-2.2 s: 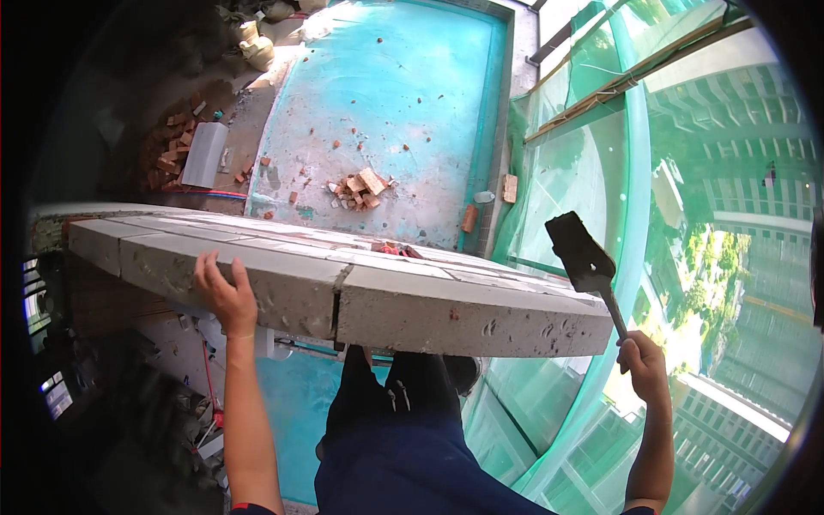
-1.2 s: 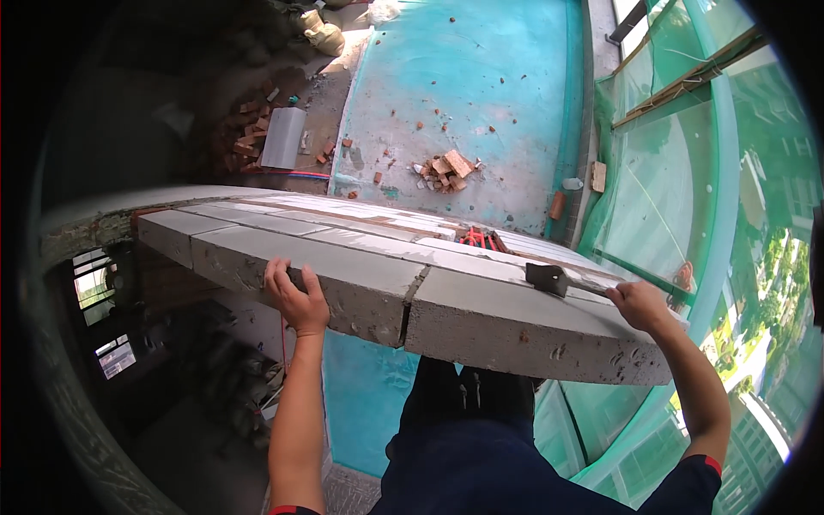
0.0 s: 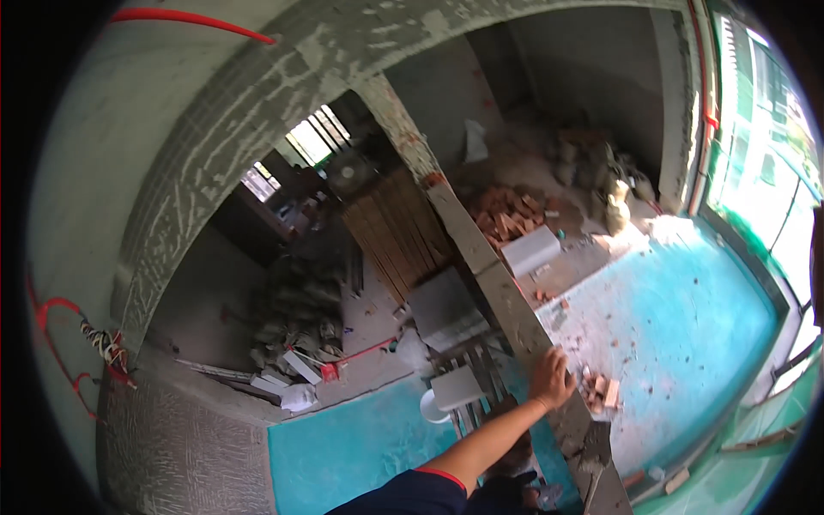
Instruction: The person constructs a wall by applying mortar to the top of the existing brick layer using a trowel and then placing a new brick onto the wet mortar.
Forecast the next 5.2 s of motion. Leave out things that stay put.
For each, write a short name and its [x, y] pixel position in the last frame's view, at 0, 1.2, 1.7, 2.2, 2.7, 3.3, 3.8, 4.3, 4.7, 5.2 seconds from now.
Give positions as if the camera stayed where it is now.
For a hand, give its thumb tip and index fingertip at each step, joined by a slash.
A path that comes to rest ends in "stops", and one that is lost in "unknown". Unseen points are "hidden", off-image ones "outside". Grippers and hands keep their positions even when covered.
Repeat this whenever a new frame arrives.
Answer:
long-handled metal brick trowel: [594, 466] [606, 494] [598, 486] [593, 475] [571, 487] [587, 469] [585, 493] [588, 466] [584, 461] [589, 474]
left hand: [570, 374]/[563, 356] [584, 371]/[577, 358] stops
right hand: outside outside outside outside outside [556, 503]/[532, 513] outside outside [540, 505]/[537, 510] outside

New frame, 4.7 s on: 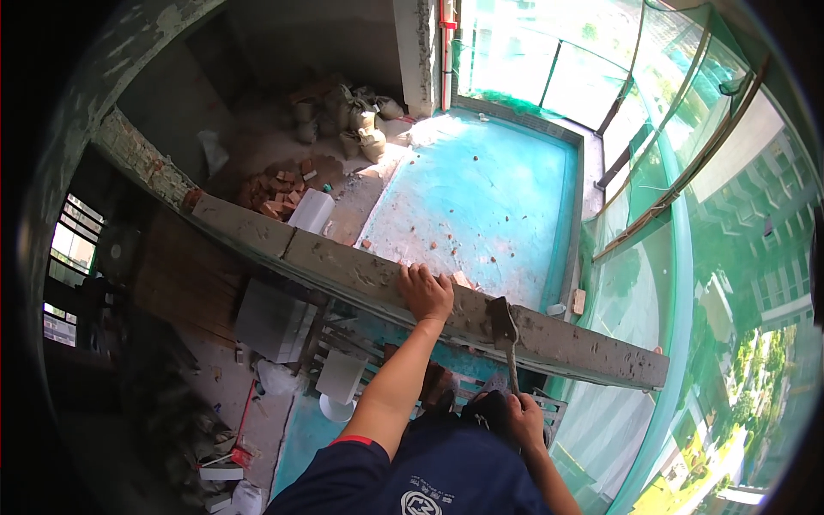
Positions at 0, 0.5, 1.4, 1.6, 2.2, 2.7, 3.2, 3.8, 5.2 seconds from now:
long-handled metal brick trowel: [507, 339] [520, 345] [533, 348] [505, 345] [562, 364] [513, 351] [559, 371] [570, 372] [546, 421]
left hand: [442, 274]/[427, 268] [443, 274]/[429, 268] [445, 274]/[431, 268] [450, 271]/[435, 264] [448, 273]/[434, 268] [444, 274]/[431, 268] [436, 274]/[423, 267] [425, 267]/[412, 261] [398, 451]/[401, 463]
right hand: [512, 397]/[513, 403] [523, 401]/[518, 413] [542, 396]/[534, 412] [521, 392]/[518, 407] [560, 411]/[550, 426] [526, 398]/[520, 411] [554, 418]/[542, 434] [565, 416]/[552, 427] [552, 439]/[560, 449]

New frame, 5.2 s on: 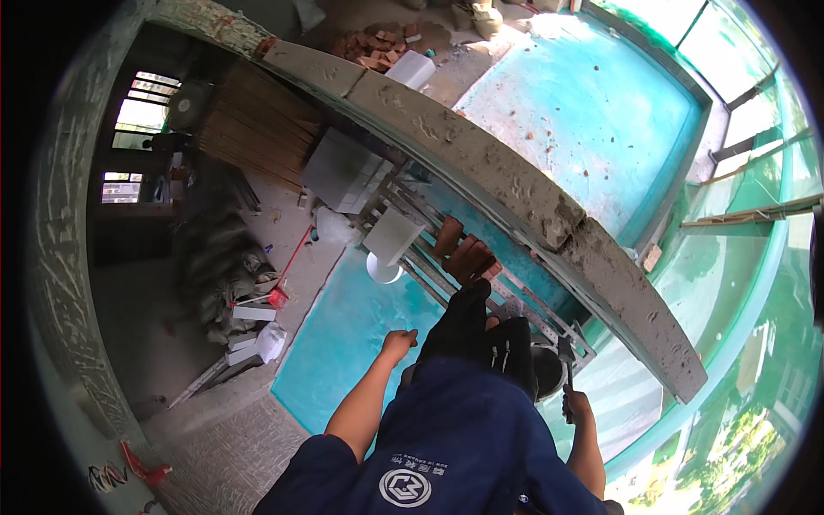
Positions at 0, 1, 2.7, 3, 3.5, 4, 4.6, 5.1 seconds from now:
long-handled metal brick trowel: [568, 363] [546, 349] [505, 366] [527, 386] [442, 426] [426, 388] [430, 361] [434, 383]
gray concrete block: [393, 236] [393, 236] [425, 256] [548, 341] [721, 444] [719, 399] [699, 365] [695, 358]
left hand: [415, 331]/[414, 344] [387, 278]/[380, 276] [386, 248]/[404, 219] [497, 325]/[562, 277] [735, 463]/[759, 436] [724, 421]/[758, 399] [704, 386]/[735, 373] [702, 379]/[733, 365]
right hand: [564, 385]/[566, 400] [566, 392]/[565, 403] [486, 378]/[483, 385] [495, 395]/[483, 399] [430, 413]/[422, 409] [405, 370]/[400, 368] [417, 344]/[412, 340] [424, 365]/[420, 361]

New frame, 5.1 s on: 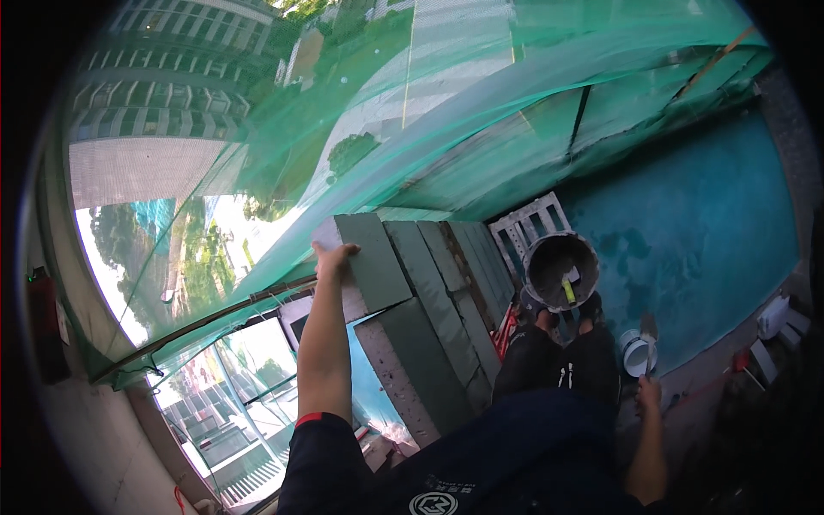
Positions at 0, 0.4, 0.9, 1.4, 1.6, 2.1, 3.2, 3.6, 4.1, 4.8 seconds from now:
long-handled metal brick trowel: [649, 342] [639, 349] [637, 344] [633, 346] [630, 348] [645, 300] [784, 413] hidden [701, 323] [723, 341]
gray concrete block: [364, 265] [364, 268] [362, 269] [361, 272] [344, 252] [395, 336] [687, 302] [657, 295] [664, 309] [671, 309]
left hand: [351, 250]/[309, 246] [353, 249]/[312, 247] [353, 255]/[312, 268] [345, 263]/[329, 268] [340, 258]/[299, 254] [384, 368]/[321, 320] [665, 317]/[696, 287] [637, 304]/[667, 283] [657, 325]/[687, 292] [663, 329]/[690, 285]
right hand: [641, 374]/[640, 383] [632, 380]/[631, 389] [631, 375]/[629, 384] [623, 380]/[622, 386] [623, 374]/[621, 382] [651, 341]/[648, 354] [734, 428]/[724, 422] [753, 444]/[735, 442] [684, 379]/[667, 390] [696, 405]/[680, 419]

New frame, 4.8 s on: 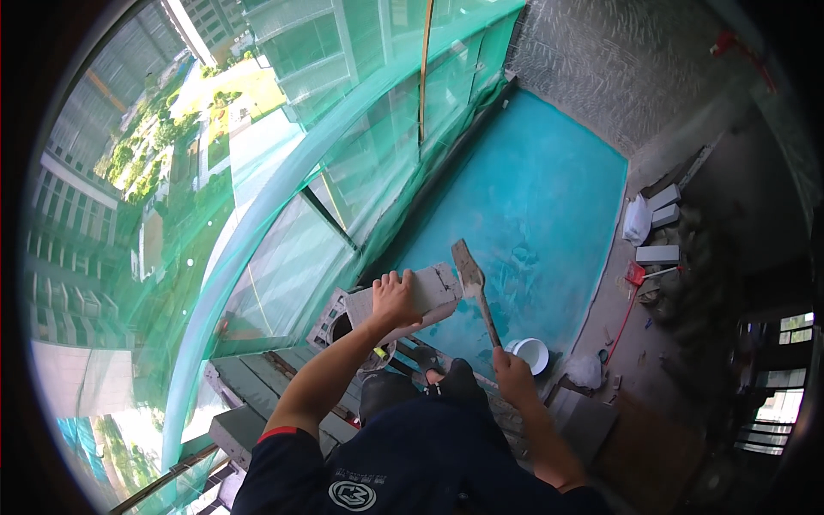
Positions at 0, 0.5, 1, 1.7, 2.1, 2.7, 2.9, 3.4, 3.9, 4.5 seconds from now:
long-handled metal brick trowel: [474, 285] [461, 299] [505, 267] [278, 347] [249, 464] [288, 373] [328, 309] [452, 286] [743, 459] [767, 413]
gray concrete block: [406, 303] [403, 308] [386, 320] outside outside [311, 462] [320, 399] [369, 362] [397, 353] [404, 352]
left hand: [415, 321]/[409, 274] [419, 322]/[415, 277] [380, 329]/[361, 288] outside outside [280, 479]/[265, 441] [280, 393]/[292, 372] [347, 332]/[369, 327] [389, 318]/[406, 322] [399, 317]/[414, 313]
right hand: [498, 350]/[501, 371] [482, 360]/[485, 370] [502, 357]/[507, 370] [338, 357]/[361, 355] [293, 453]/[310, 445] [334, 377]/[333, 397] [376, 330]/[357, 353] [484, 378]/[491, 389] [602, 428]/[573, 419] [622, 435]/[591, 410]

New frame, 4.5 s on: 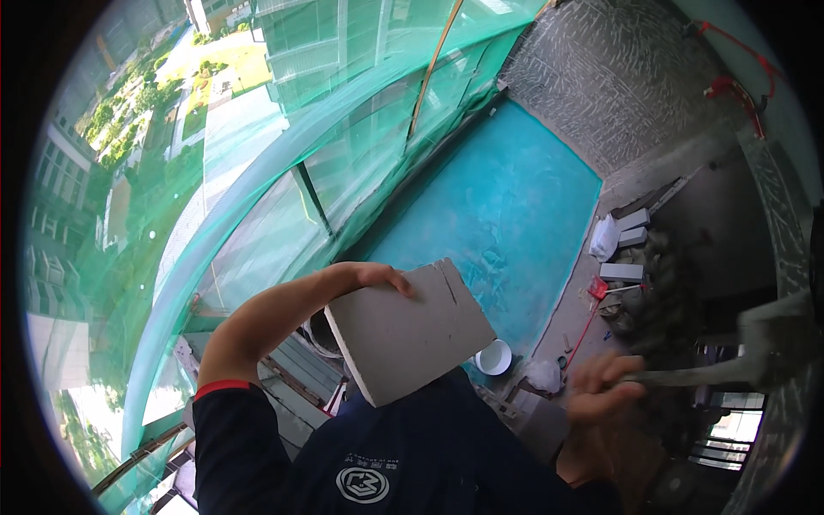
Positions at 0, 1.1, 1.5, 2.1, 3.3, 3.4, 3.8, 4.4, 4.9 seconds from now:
long-handled metal brick trowel: [747, 364] [570, 304] [626, 259] [735, 365] [728, 299] [465, 302] [736, 259] [559, 254] [516, 295]
gray concrete block: [409, 331] [397, 324] [397, 320] [400, 317] [399, 328] [403, 324] [404, 322] [386, 299] [349, 279]
left hand: [412, 295]/[419, 294] [392, 285]/[399, 291] [390, 281]/[401, 284] [387, 278]/[397, 296] [391, 292]/[409, 295] [396, 295]/[411, 295] [397, 288]/[415, 289] [363, 282]/[381, 251] [301, 252]/[326, 249]
right hand: [637, 389]/[606, 374] [559, 371]/[547, 380] [598, 349]/[585, 374] [592, 383]/[575, 399] [601, 328]/[572, 338] [506, 344]/[503, 355] [622, 309]/[591, 327] [546, 340]/[534, 358] [525, 360]/[513, 374]

